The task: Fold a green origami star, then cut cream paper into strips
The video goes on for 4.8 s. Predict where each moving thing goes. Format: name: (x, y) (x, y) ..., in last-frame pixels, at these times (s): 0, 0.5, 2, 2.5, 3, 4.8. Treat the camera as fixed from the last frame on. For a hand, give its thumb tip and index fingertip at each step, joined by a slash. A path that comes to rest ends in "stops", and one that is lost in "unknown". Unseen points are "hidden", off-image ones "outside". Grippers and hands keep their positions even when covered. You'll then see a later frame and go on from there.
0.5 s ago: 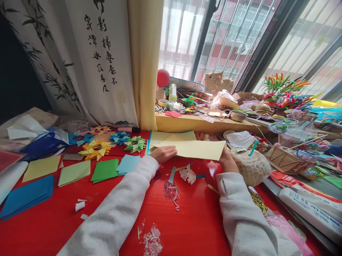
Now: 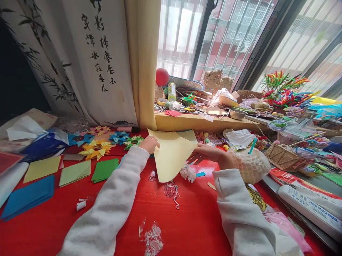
cream paper sheet: (171, 154) (175, 139) (171, 154) stops
white tissue: (284, 239) (284, 239) outside (270, 227) (223, 198) hidden
left hand: (159, 146)/(162, 148) (168, 146)/(174, 134) (182, 170)/(185, 170) (205, 197)/(210, 181) (226, 207)/(231, 193) (180, 152)/(183, 156)
right hand: (191, 153)/(187, 153) (171, 160)/(174, 153) (270, 255)/(269, 240) (288, 227)/(255, 207) unknown

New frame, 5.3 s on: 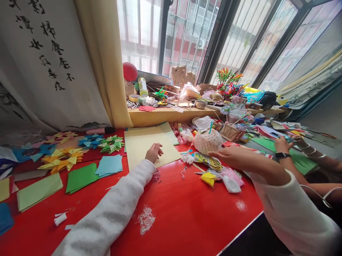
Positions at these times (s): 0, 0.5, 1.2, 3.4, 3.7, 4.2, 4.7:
cream paper sheet: (150, 146) (150, 146) (150, 146) (104, 231) outside (110, 251) (116, 251)
small bag of white clay: (231, 185) (225, 176) (229, 170) (253, 191) stops
left hand: (160, 144)/(162, 147) (163, 144)/(165, 148) (162, 146)/(164, 149) outside outside (34, 232)/(48, 234) (53, 233)/(52, 243)
right hand: (213, 147)/(211, 148) (223, 180)/(225, 167) (224, 177)/(226, 163) (174, 182)/(163, 177) (163, 209)/(154, 201) (167, 169)/(165, 154) (152, 204)/(144, 191)

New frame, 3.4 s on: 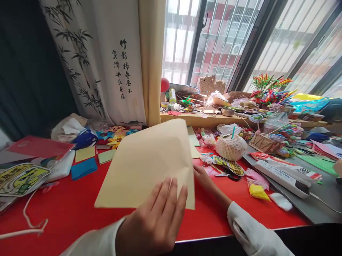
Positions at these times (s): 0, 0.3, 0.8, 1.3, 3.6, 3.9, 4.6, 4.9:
cream paper sheet: (150, 165) (137, 202) (143, 199) (145, 202) (138, 204) (138, 204) (141, 213) (147, 206)
left hand: (176, 211)/(186, 192) outside/(159, 236) (113, 167)/(116, 172) (118, 172)/(116, 179) (130, 158)/(131, 154) (131, 155)/(132, 152) outside/(110, 230) (105, 227)/(109, 232)
right hand: (190, 166)/(182, 162) (180, 182)/(174, 176) (186, 156)/(186, 144) (172, 181)/(167, 169) unknown

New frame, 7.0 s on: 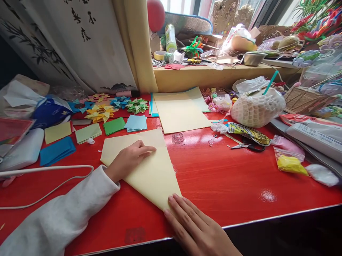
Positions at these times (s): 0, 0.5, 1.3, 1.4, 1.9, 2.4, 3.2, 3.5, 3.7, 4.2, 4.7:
left hand: (149, 153)/(155, 150) (149, 153)/(156, 150) (148, 154)/(157, 152) (148, 154)/(158, 152) (148, 154)/(158, 152) (148, 155)/(157, 152) (158, 246)/(167, 224) (136, 209)/(144, 188) (128, 203)/(135, 180) (101, 182)/(109, 162) (119, 175)/(102, 170)
right hand: (177, 229)/(166, 211) (170, 243)/(166, 214) (169, 255)/(165, 224) outside/(165, 225) outside/(164, 224) outside/(169, 226) (172, 253)/(170, 226) (172, 254)/(169, 233) (175, 254)/(170, 238) (190, 255)/(178, 248) outside/(236, 251)

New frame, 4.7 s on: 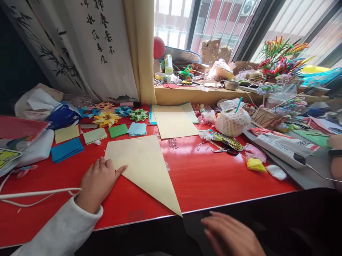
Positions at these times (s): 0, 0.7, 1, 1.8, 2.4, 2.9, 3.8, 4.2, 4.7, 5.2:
cream paper sheet: (144, 166) (113, 207) (115, 207) (130, 200) (136, 172) (136, 162) (133, 146) (128, 123) (133, 123) (133, 124)
black-handled scissors: (227, 150) (213, 154) (213, 155) (211, 158) (182, 123) (174, 133) (169, 141) (162, 153) stops
left hand: (125, 169)/(110, 165) (112, 173)/(123, 165) (118, 173)/(126, 163) (126, 165)/(128, 151) (130, 157)/(134, 140) (124, 151)/(130, 141) (123, 150)/(127, 139) (111, 138)/(111, 127) (113, 141)/(114, 129) (113, 141)/(115, 129)
right hand: (217, 221)/(210, 214) (216, 159)/(209, 153) (223, 156)/(213, 152) (212, 163)/(211, 150) (178, 126)/(178, 118) (170, 134)/(171, 131) (166, 141)/(162, 140) (158, 157)/(156, 158) stops

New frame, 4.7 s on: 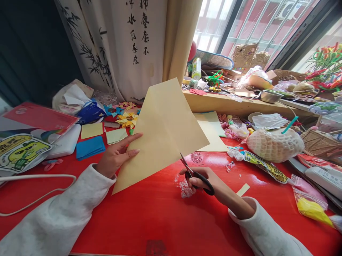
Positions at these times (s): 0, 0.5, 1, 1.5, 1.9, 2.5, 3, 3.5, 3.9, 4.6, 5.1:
cream paper sheet: (162, 132) (162, 132) (163, 132) (163, 131) (162, 131) (161, 131) (160, 131) (165, 138) (163, 139) (167, 188) (167, 184)
black-handled scissors: (193, 175) (192, 175) (193, 174) (193, 175) (192, 175) (191, 175) (190, 174) (191, 174) (191, 174) (210, 156) (219, 152)
left hand: (139, 150)/(141, 134) (140, 150)/(142, 135) (140, 150)/(141, 135) (140, 151)/(141, 135) (141, 151)/(142, 135) (141, 150)/(141, 135) (141, 150)/(141, 134) (143, 154)/(145, 139) (143, 153)/(145, 138) (149, 179)/(159, 168) (156, 180)/(162, 175)
right hand: (189, 180)/(182, 177) (188, 179)/(181, 177) (188, 178)/(181, 175) (188, 180)/(181, 177) (188, 179)/(181, 177) (187, 180)/(184, 180) (186, 180)/(184, 180) (187, 178)/(183, 178) (187, 178)/(183, 178) (201, 159)/(202, 151) (208, 154)/(211, 143)

